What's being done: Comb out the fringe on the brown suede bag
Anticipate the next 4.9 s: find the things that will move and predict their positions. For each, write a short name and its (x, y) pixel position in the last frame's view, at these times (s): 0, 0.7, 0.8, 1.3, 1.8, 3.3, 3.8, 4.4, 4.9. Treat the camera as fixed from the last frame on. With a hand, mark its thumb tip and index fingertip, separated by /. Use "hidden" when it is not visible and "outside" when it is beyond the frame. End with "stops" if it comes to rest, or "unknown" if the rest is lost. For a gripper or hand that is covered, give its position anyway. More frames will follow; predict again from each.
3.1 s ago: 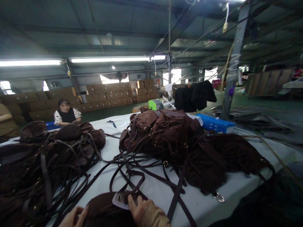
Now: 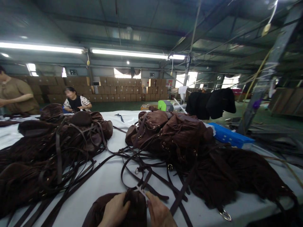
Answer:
brown suede fringed bag: (118, 212) (125, 201) (125, 200) (104, 208) (101, 216) hidden (94, 217) (91, 210) (80, 222)
pale plastic comb: (144, 195) (139, 172) (139, 171) (160, 162) (151, 191) (110, 194) (119, 194) (129, 194) (107, 201)
left hand: (127, 201)/(128, 197) (128, 190)/(121, 177) (129, 190)/(122, 177) (121, 191)/(123, 196) (130, 204)/(126, 195) unknown
right hand: (151, 203)/(145, 193) (152, 177)/(146, 168) (152, 177)/(146, 168) (174, 169)/(165, 162) (164, 211)/(154, 202) (116, 199)/(109, 199) unknown

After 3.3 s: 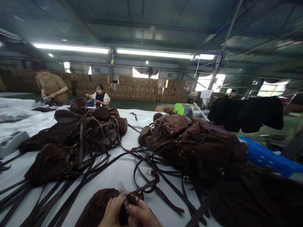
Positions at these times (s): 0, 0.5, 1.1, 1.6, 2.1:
brown suede fringed bag: hidden (106, 213) (106, 207) (93, 214) (106, 211)
pale plastic comb: (124, 195) (132, 198) (143, 202) (121, 202) hidden

